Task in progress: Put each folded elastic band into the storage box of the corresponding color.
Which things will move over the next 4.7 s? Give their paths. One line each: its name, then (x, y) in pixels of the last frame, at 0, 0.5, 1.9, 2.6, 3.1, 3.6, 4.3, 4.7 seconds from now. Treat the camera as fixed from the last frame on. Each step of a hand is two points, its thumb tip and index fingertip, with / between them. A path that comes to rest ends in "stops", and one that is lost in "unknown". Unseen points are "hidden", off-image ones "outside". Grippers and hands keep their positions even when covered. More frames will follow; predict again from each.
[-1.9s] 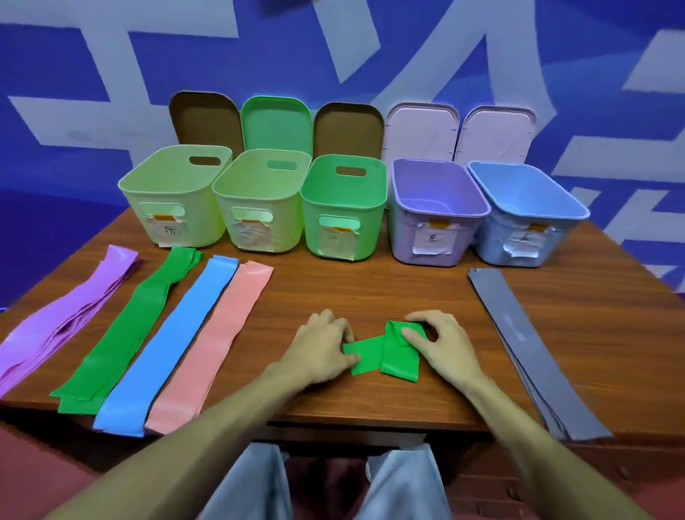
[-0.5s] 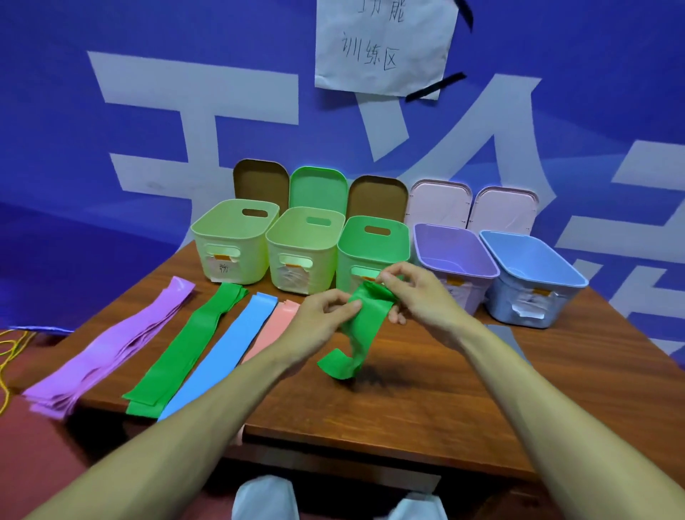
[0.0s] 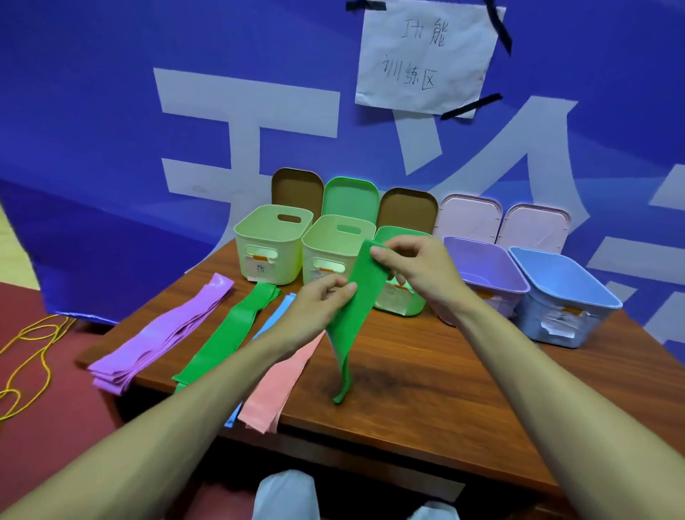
single green elastic band: (353, 311) (245, 310) (230, 337) (231, 330) hidden hidden hidden hidden
stack of purple elastic bands: (164, 331) (164, 331) (164, 331) (164, 331) (164, 331) (178, 327) (220, 254) (353, 235)
left hand: (355, 283)/(361, 292) (245, 328)/(230, 339) (206, 355)/(202, 340) (206, 341)/(202, 345) (164, 305)/(173, 307) (185, 319)/(166, 318) (224, 267)/(228, 268) (358, 234)/(370, 231)
right hand: (372, 248)/(372, 260) (291, 227)/(289, 228) (269, 282)/(264, 279) (291, 288)/(282, 284) (244, 282)/(248, 278) (220, 286)/(224, 289) (258, 215)/(258, 202) (382, 171)/(381, 153)

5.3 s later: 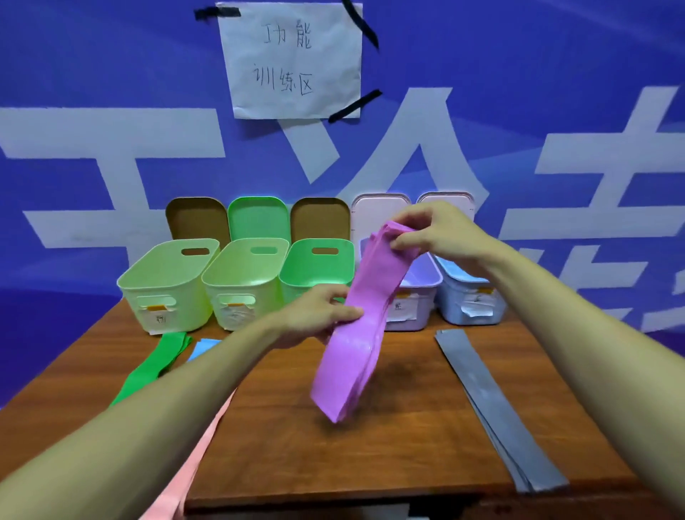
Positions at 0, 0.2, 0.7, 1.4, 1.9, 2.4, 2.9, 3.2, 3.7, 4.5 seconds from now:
stack of purple elastic bands: (364, 319) (376, 355) (374, 368) (366, 402) (368, 402) (372, 402) (371, 392) (384, 305) (395, 235) (393, 282)
left hand: (363, 310)/(366, 308) (375, 338)/(376, 335) (351, 361)/(356, 340) (338, 377)/(348, 372) (342, 394)/(359, 391) (364, 407)/(355, 389) (363, 400)/(368, 369) (381, 330)/(384, 320) (397, 250)/(394, 245) (388, 264)/(393, 265)
right hand: (397, 247)/(385, 239) (396, 271)/(387, 262) (377, 299)/(367, 297) (372, 376)/(363, 357) (369, 407)/(363, 407) (386, 366)/(388, 350) (374, 375)/(382, 347) (390, 290)/(400, 266) (405, 221)/(401, 206) (404, 273)/(402, 274)

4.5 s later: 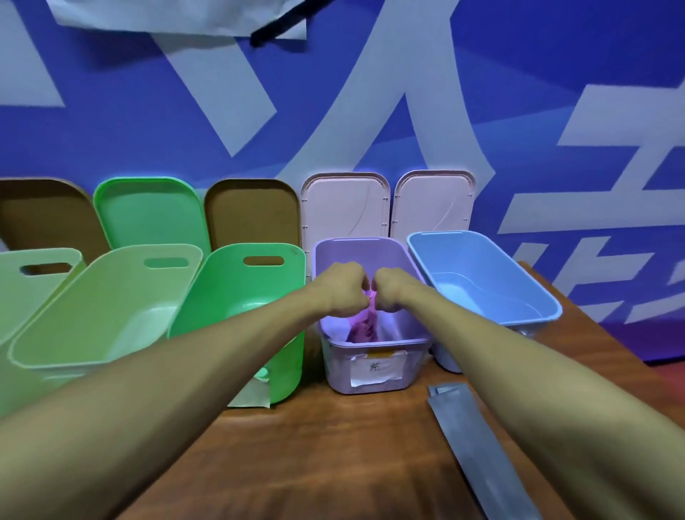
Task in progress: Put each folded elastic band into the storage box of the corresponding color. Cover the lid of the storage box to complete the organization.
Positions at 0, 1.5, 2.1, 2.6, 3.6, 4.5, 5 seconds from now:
stack of purple elastic bands: (365, 319) (375, 302) stops
stack of gray elastic bands: (482, 456) (482, 456) outside outside outside outside (52, 493)
left hand: (358, 296)/(366, 292) (459, 418)/(453, 381) (453, 407)/(464, 396) outside/(572, 505) outside outside outside
right hand: (381, 299)/(377, 297) (534, 462)/(522, 455) (539, 452)/(529, 455) (574, 455)/(551, 464) outside outside/(213, 475) (93, 410)/(111, 387)

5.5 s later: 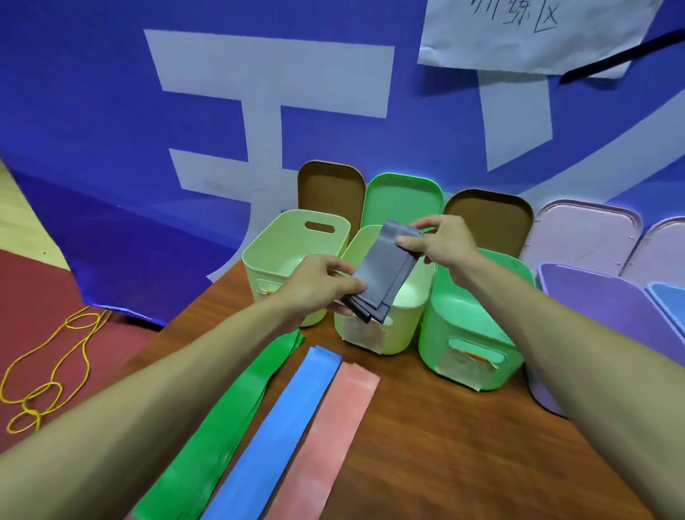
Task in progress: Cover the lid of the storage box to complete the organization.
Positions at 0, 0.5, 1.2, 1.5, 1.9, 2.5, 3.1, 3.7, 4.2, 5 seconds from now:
stack of gray elastic bands: (382, 271) (389, 282) (384, 286) stops
stack of pink elastic bands: (326, 445) (326, 445) (326, 445) (326, 445) (326, 445) (324, 448) (379, 421) (401, 471) (394, 472) (380, 469)
left hand: (366, 286)/(360, 277) (379, 287)/(374, 270) (339, 308)/(352, 296) (307, 415)/(323, 403) (295, 434)/(309, 421) (297, 435)/(306, 422) (370, 484)/(366, 460) (353, 512)/(368, 504) (343, 502)/(352, 504) outside/(365, 471)
right hand: (392, 240)/(408, 231) (386, 259)/(402, 257) (402, 288)/(389, 277) (372, 386)/(370, 371) (358, 384)/(353, 364) (371, 388)/(367, 376) (455, 396)/(454, 384) (434, 488)/(435, 475) outside (407, 488)/(406, 471)

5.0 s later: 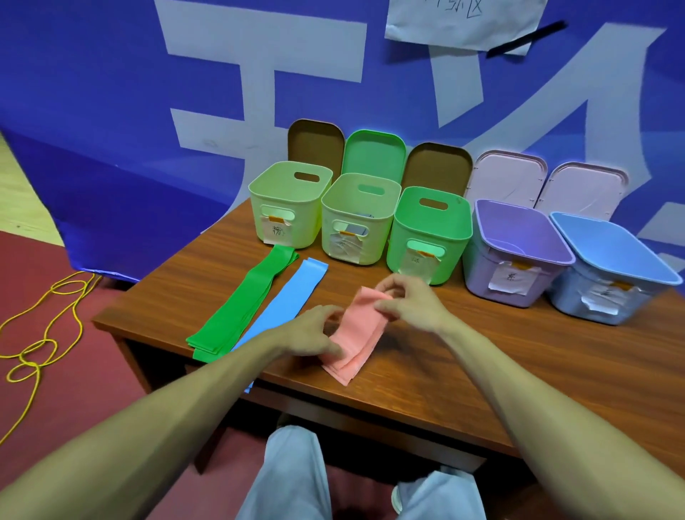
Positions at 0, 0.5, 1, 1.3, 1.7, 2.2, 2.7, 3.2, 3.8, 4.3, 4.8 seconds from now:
stack of pink elastic bands: (359, 332) (319, 241) (289, 163) (298, 184) (298, 208) (298, 208) (298, 208) (298, 208) hidden hidden hidden
stack of blue elastic bands: (284, 308) (284, 308) (284, 308) (284, 308) (284, 308) (284, 308) (284, 308) (278, 305) (349, 310) (494, 355) (506, 371)
left hand: (345, 352)/(349, 314) (312, 264)/(315, 256) (275, 178)/(270, 165) (291, 187)/(291, 181) (280, 182)/(288, 180) (273, 274)/(291, 268) (279, 300)/(288, 291) (277, 303)/(290, 294) (343, 321)/(339, 299) (474, 358)/(472, 348) (446, 359)/(456, 354)
right hand: (376, 308)/(375, 295) (330, 202)/(328, 191) (313, 147)/(303, 137) (314, 164)/(305, 162) (318, 180)/(310, 178) (312, 263)/(305, 259) (313, 269)/(323, 263) (321, 272)/(316, 263) (401, 268)/(398, 258) (547, 313)/(539, 303) (535, 331)/(524, 320)

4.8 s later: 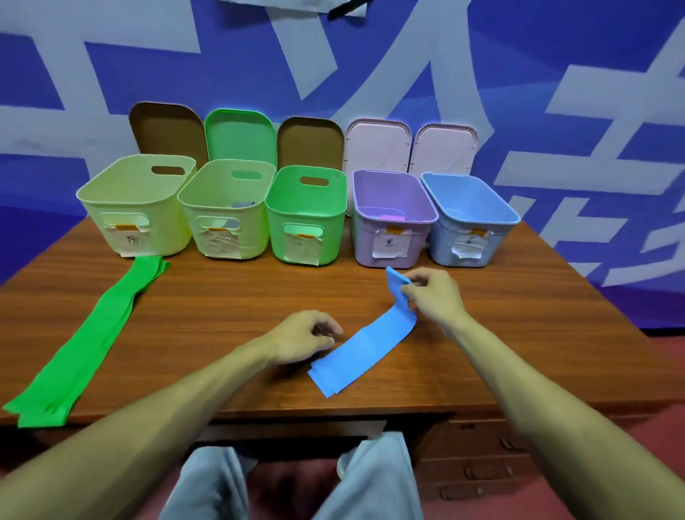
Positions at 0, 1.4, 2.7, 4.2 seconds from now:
stack of blue elastic bands: (369, 343) (352, 343) (467, 206) hidden
left hand: (332, 339)/(341, 331) (339, 370)/(347, 319) (465, 203)/(462, 194) (137, 298)/(151, 291)
right hand: (407, 291)/(397, 283) (376, 333)/(380, 319) (483, 178)/(481, 169) (215, 283)/(216, 275)

